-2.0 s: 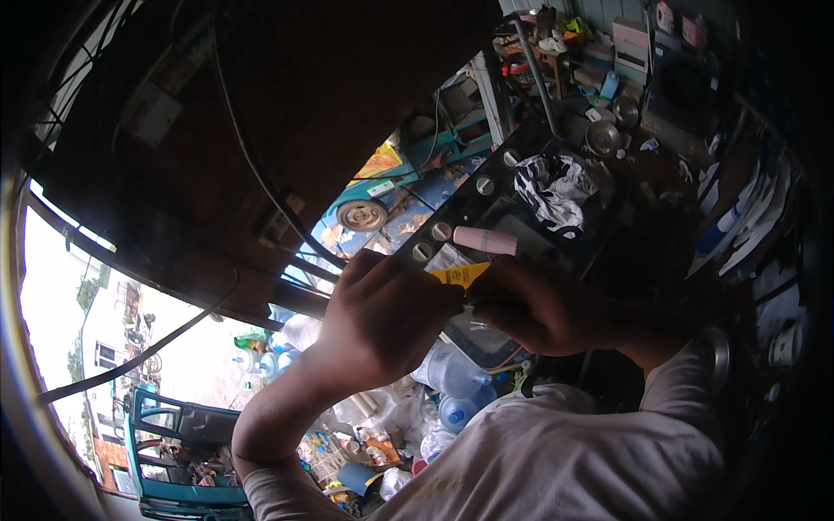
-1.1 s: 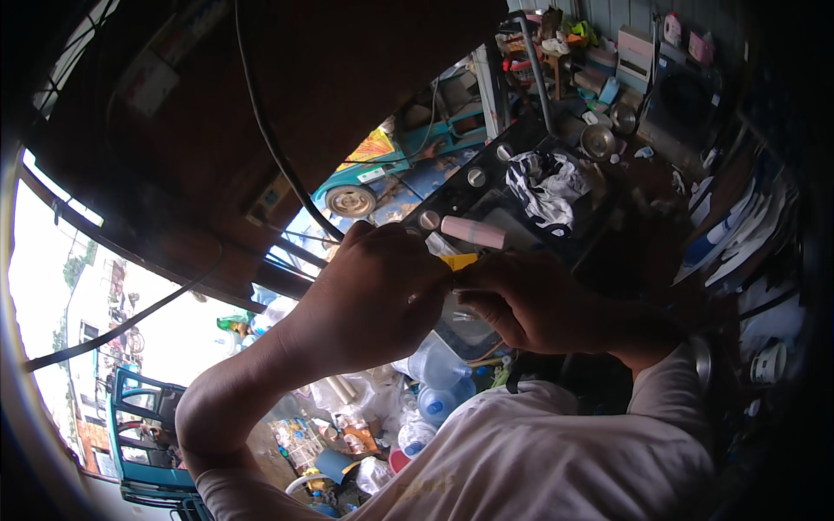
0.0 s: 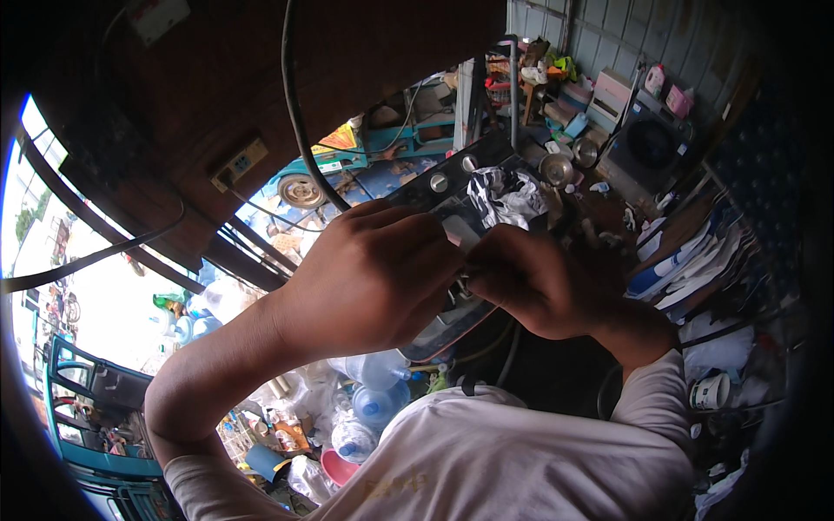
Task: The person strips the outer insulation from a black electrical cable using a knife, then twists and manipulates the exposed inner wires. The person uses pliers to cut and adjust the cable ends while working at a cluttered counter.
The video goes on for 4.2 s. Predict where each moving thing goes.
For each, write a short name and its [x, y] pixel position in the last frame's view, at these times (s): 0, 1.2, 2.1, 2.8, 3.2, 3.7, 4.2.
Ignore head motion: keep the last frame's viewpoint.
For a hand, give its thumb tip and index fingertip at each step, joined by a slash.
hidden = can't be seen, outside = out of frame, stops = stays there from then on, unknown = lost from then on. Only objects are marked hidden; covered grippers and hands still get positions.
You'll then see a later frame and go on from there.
left hand: [431, 279]/[443, 265] [438, 294]/[456, 271] [441, 285]/[454, 264] [420, 291]/[424, 284] [417, 285]/[433, 270] [406, 280]/[428, 250] [417, 281]/[428, 262]
right hand: [471, 288]/[465, 263] [486, 298]/[477, 265] [477, 285]/[487, 267] [462, 301]/[464, 281] [461, 291]/[457, 279] [464, 282]/[455, 259] [469, 290]/[463, 264]

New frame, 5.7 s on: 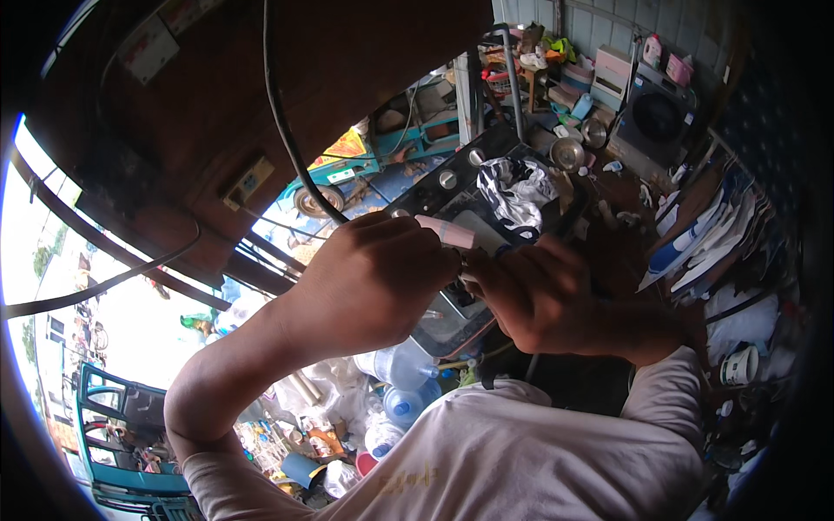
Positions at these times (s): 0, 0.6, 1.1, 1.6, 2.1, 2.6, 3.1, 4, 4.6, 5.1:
thick black electrical cable: [283, 130] [283, 138] [271, 134] [280, 131] [289, 132] [272, 132] [276, 129] [269, 123] [328, 91] [343, 91]
silver metal cable lug: hidden hidden hidden hidden [443, 243] [439, 256] [458, 252] [441, 244] hidden hidden
left hand: [430, 280]/[448, 269] [432, 273]/[440, 261] [401, 270]/[406, 254] [387, 262]/[391, 254] [405, 254]/[422, 240] [386, 256]/[391, 238] [396, 253]/[405, 234] [407, 245]/[408, 229] [427, 260]/[424, 245] [435, 251]/[429, 239]
right hand: [485, 284]/[478, 261] [473, 285]/[472, 271] [457, 280]/[453, 257] [445, 274]/[441, 260] [450, 266]/[448, 249] [452, 278]/[457, 272] [453, 272]/[469, 262] [455, 260]/[466, 276] [471, 255]/[471, 247] [464, 245]/[468, 265]

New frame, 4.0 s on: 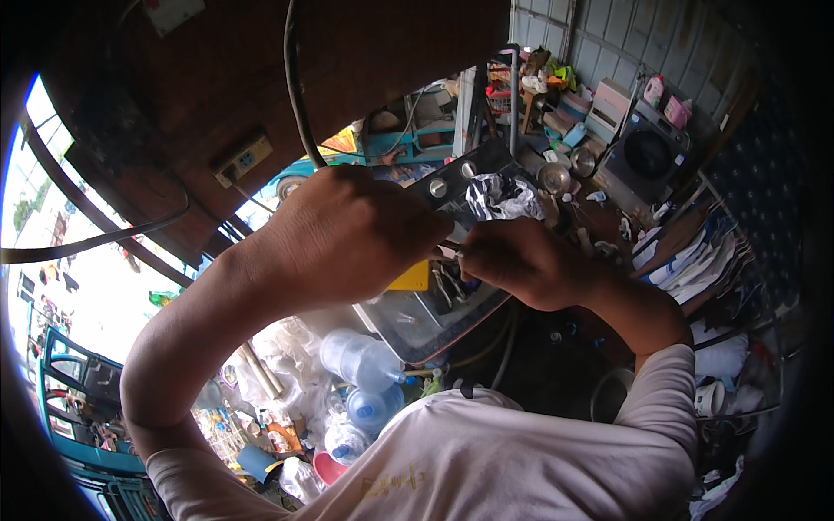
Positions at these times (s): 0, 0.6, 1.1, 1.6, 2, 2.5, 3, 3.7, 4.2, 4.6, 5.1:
thick black electrical cable: [296, 98] [353, 79] [365, 82] [362, 76] [287, 115] [303, 99] [313, 121] [295, 109] [290, 125] [274, 96] [266, 91]
silver metal cable lug: [451, 247] hidden hidden [478, 239] [426, 248] [437, 260] [429, 284] [431, 264] [433, 250] [435, 241] [434, 236]
left hand: [417, 244]/[421, 228] [427, 262]/[424, 247] [434, 255]/[426, 243] [444, 235]/[434, 222] [385, 249]/[388, 239] [396, 258]/[397, 244] [387, 276]/[391, 267] [388, 254]/[389, 247] [369, 262]/[372, 256] [380, 229]/[373, 222] [382, 225]/[378, 215]
right hand: [465, 264]/[470, 281] [467, 262]/[468, 254] [462, 252]/[463, 272] [483, 222]/[469, 254] [431, 264]/[441, 268] [458, 253]/[456, 299] [442, 291]/[435, 320] [441, 263]/[433, 292] [406, 290]/[412, 281] [453, 255]/[457, 236] [463, 227]/[454, 265]

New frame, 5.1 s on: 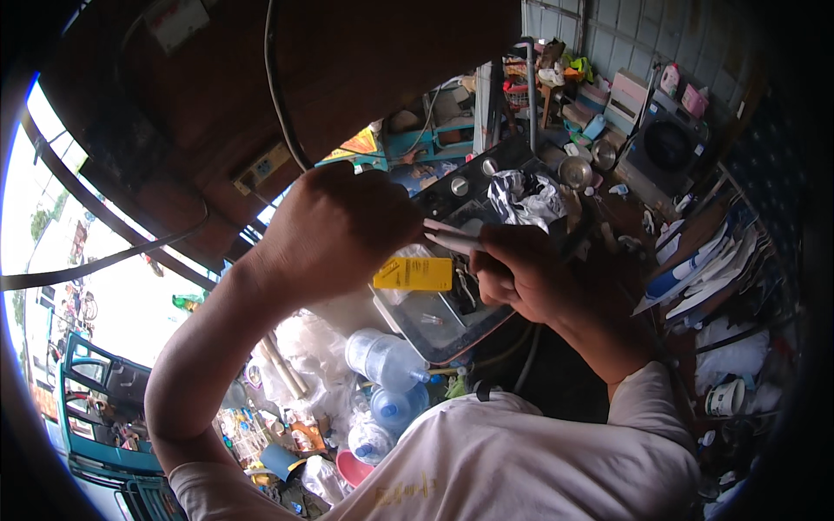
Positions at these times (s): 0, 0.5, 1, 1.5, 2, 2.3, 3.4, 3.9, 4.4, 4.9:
thick black electrical cable: [279, 102] [326, 85] [359, 76] [274, 141] [267, 161] [263, 166] [251, 140] [255, 137] [271, 138] [255, 135]
dark long-handled pliers: [467, 285] [467, 285] [463, 276] [468, 249] [425, 311] [415, 306] [421, 307] [419, 312] [410, 349] [420, 346]
silver metal cable lug: [456, 242] hidden hidden hidden hidden [374, 266] [368, 263] [368, 264] [370, 286] [371, 288]
left hand: [403, 232]/[399, 223] [400, 252]/[409, 235] [427, 239]/[419, 231] [382, 260]/[370, 244] [350, 238]/[347, 227] [344, 239]/[343, 230] [242, 154]/[273, 213] [239, 154]/[279, 215] [252, 162]/[287, 227] [241, 158]/[279, 227]
right hand: [486, 233]/[477, 271] [469, 293]/[478, 291] [474, 291]/[476, 280] [486, 266]/[481, 265] [450, 348]/[446, 323] [448, 343]/[447, 319] [447, 354]/[456, 339] [448, 349]/[456, 344] [462, 380]/[464, 383] [488, 366]/[488, 380]

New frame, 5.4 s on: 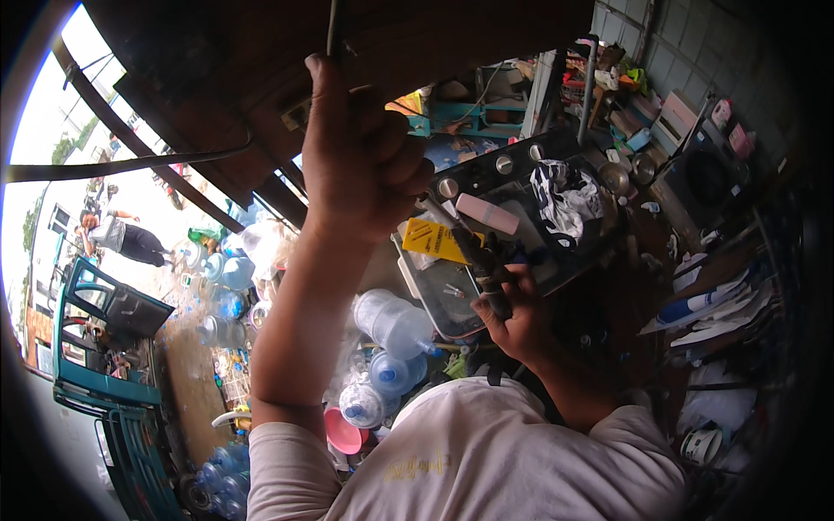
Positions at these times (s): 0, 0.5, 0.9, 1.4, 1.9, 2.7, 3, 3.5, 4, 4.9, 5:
thick black electrical cable: [334, 42] [336, 45] [332, 46] [325, 47] [323, 46] [320, 45] [301, 37] [322, 52] [337, 57] [335, 61] [344, 59]
dark long-handled pliers: [482, 268] [474, 294] [474, 273] [490, 270] [477, 298] [479, 251] [494, 267] [462, 300] [456, 288] [457, 298] [454, 300]
silver metal cable lug: [440, 215] [433, 225] [427, 214] [433, 206] [417, 216] [429, 184] [414, 183] [405, 215] [412, 217] stops
left hand: [307, 61]/[341, 140] [311, 63]/[337, 139] [310, 69]/[340, 138] [304, 61]/[333, 129] [303, 59]/[325, 127] [300, 63]/[333, 126] [286, 51]/[384, 59] [299, 68]/[319, 134] [314, 81]/[336, 146] stops
right hand: [477, 304]/[486, 296] [493, 356]/[468, 343] [479, 307]/[483, 287] [497, 334]/[485, 291] [542, 335]/[497, 348] [470, 296]/[479, 272] [501, 339]/[484, 307] [532, 325]/[505, 355] [461, 334]/[465, 315] [483, 341]/[460, 338] [496, 345]/[464, 355]

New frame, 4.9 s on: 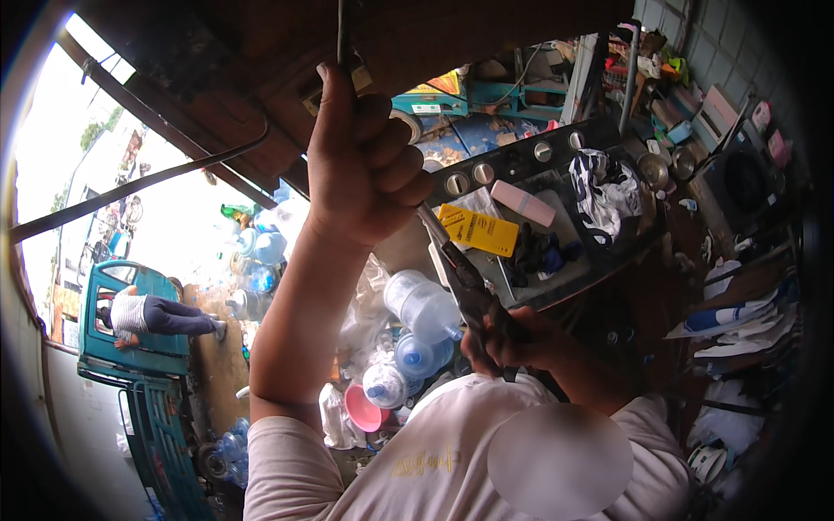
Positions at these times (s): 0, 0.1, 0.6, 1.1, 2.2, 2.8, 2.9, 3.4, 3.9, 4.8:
thick black electrical cable: [344, 49] [355, 48] [349, 52] [373, 90] [397, 54] [421, 32] [420, 48] [466, 90] [508, 54] outside
dark long-handled pliers: [480, 305] [476, 308] [473, 308] [485, 283] [529, 209] [500, 231] [497, 233] [513, 255] [528, 281] [469, 246]
silver metal cable lug: [433, 228] [435, 228] [428, 228] [450, 220] [435, 236] [391, 247] [386, 253] [389, 283] [415, 298] [413, 257]
left hand: [321, 67]/[348, 142] [324, 69]/[350, 143] [324, 73]/[346, 147] [347, 91]/[408, 118] [437, 252]/[458, 231] [396, 285]/[373, 248] [389, 289]/[370, 255] [381, 298]/[398, 298] [406, 328]/[416, 310] [253, 263]/[246, 236]
right hand: [502, 353]/[479, 347] [514, 361]/[480, 366] [504, 361]/[494, 368] [475, 335]/[487, 326] [570, 273]/[568, 222] [534, 295]/[523, 246] [531, 291]/[523, 247] [534, 293]/[527, 265] [550, 317]/[543, 287] [518, 283]/[526, 252]

